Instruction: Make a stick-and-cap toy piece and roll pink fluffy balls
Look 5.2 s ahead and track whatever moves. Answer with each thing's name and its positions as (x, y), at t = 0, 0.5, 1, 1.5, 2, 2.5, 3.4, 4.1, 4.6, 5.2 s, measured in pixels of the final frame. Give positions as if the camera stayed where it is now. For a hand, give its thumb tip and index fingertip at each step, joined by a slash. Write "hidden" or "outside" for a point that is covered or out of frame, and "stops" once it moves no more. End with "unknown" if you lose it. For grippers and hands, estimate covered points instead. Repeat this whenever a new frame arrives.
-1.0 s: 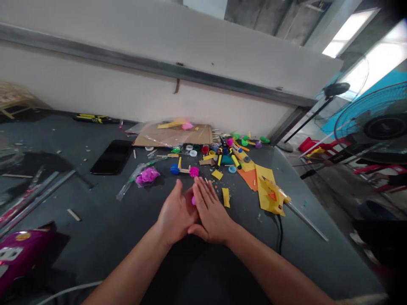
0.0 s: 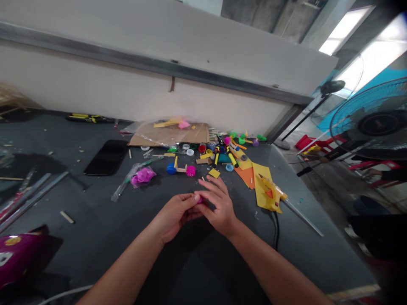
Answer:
left hand: (201, 196)/(204, 200) (203, 198)/(204, 203) (201, 195)/(203, 201) (200, 194)/(201, 193) (201, 197)/(202, 194) (200, 197)/(201, 197) (202, 196)/(203, 201) stops

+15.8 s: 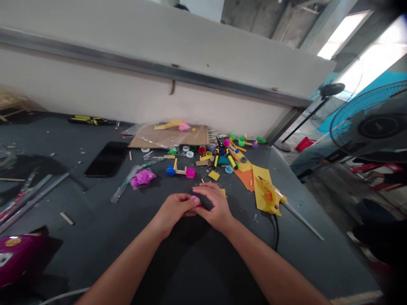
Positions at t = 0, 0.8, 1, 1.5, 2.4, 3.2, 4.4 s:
left hand: (201, 199)/(201, 202) (200, 199)/(201, 202) (200, 199)/(200, 202) (198, 197)/(201, 200) (199, 199)/(202, 202) (199, 199)/(202, 201) (196, 195)/(197, 192)

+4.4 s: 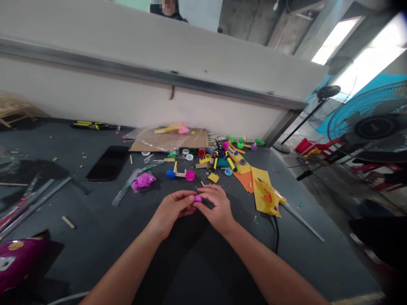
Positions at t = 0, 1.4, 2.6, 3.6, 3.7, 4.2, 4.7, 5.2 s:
left hand: (195, 196)/(197, 193) (195, 196)/(198, 201) (195, 194)/(199, 200) (195, 196)/(198, 198) (196, 197)/(198, 198) (196, 196)/(197, 196) (195, 195)/(196, 200) (195, 195)/(198, 201)

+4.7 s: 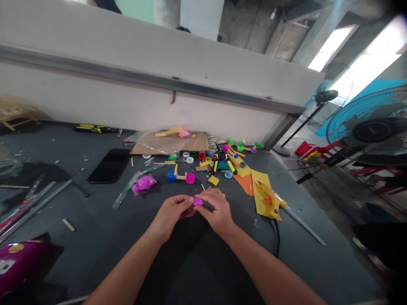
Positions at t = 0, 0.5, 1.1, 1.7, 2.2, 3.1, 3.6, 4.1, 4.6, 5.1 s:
small pink clay ball: (198, 202) (199, 202) (199, 201) (198, 195) (198, 195) (191, 190) stops
left hand: (196, 199)/(196, 204) (196, 199)/(198, 205) (196, 199)/(198, 203) (196, 198)/(197, 192) (194, 198)/(197, 194) (190, 190)/(188, 188) (189, 189)/(187, 188) (188, 189)/(187, 186) (187, 191)/(187, 189) (185, 188)/(186, 192)
right hand: (196, 206)/(195, 197) (197, 205)/(195, 201) (196, 206)/(196, 198) (200, 198)/(199, 193) (199, 196)/(198, 192) (190, 191)/(189, 188) (189, 191)/(188, 187) (188, 192)/(189, 185) (186, 194)/(186, 188) (186, 193)/(186, 188)

